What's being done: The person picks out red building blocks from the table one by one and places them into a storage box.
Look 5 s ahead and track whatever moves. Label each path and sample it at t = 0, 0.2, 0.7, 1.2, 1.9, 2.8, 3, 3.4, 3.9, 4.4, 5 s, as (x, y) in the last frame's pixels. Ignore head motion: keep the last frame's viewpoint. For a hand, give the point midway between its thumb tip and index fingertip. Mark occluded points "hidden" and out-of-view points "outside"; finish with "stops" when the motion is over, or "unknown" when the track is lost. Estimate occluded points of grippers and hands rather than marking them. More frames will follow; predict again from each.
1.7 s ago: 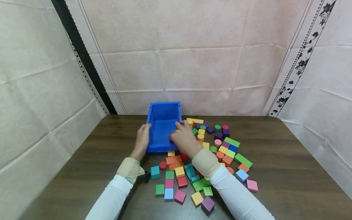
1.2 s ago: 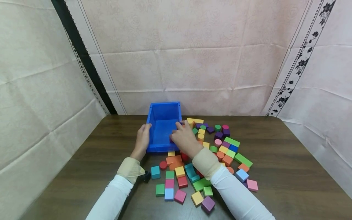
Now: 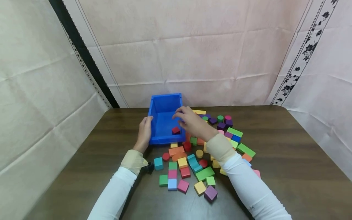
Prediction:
right hand: (174, 122) (177, 120) (183, 123) (186, 139) (187, 147) (188, 146) (188, 146) (188, 145) (188, 145) (187, 145) (185, 144)

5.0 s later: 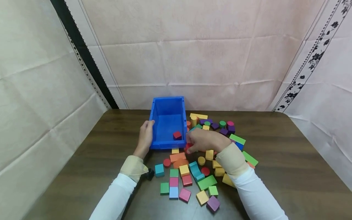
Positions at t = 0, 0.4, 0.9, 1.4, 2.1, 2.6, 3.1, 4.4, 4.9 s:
red cylinder block: (188, 148) (184, 146) (179, 144) (174, 139) (169, 132) (168, 132) (168, 134) stops
right hand: (187, 151) (181, 147) (176, 144) (172, 140) (167, 134) (166, 133) stops

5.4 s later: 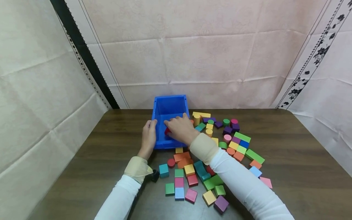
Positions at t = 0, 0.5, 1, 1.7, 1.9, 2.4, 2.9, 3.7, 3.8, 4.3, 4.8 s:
right hand: (165, 129) (166, 130) (167, 131) (167, 133) (164, 132) (166, 130) (175, 133) (173, 138) (173, 139) (169, 144) (167, 146)

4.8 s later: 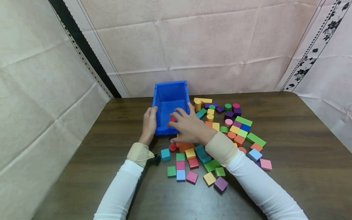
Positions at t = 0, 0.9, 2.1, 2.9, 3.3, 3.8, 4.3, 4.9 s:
red cylinder block: (173, 147) (173, 147) (172, 147) (172, 146) (171, 146) (171, 145) (168, 144) (167, 138)
right hand: (168, 134) (171, 145) (169, 146) (169, 145) (169, 145) (168, 145) (166, 143) (164, 138)

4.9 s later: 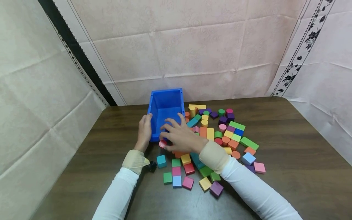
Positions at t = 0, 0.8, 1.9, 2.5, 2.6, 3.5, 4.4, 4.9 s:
red cylinder block: (163, 144) (162, 140) (163, 133) (164, 129) (164, 128) (168, 118) (168, 116) (168, 114)
right hand: (160, 144) (160, 140) (160, 134) (161, 131) (162, 131) (165, 119) (166, 116) (167, 115)

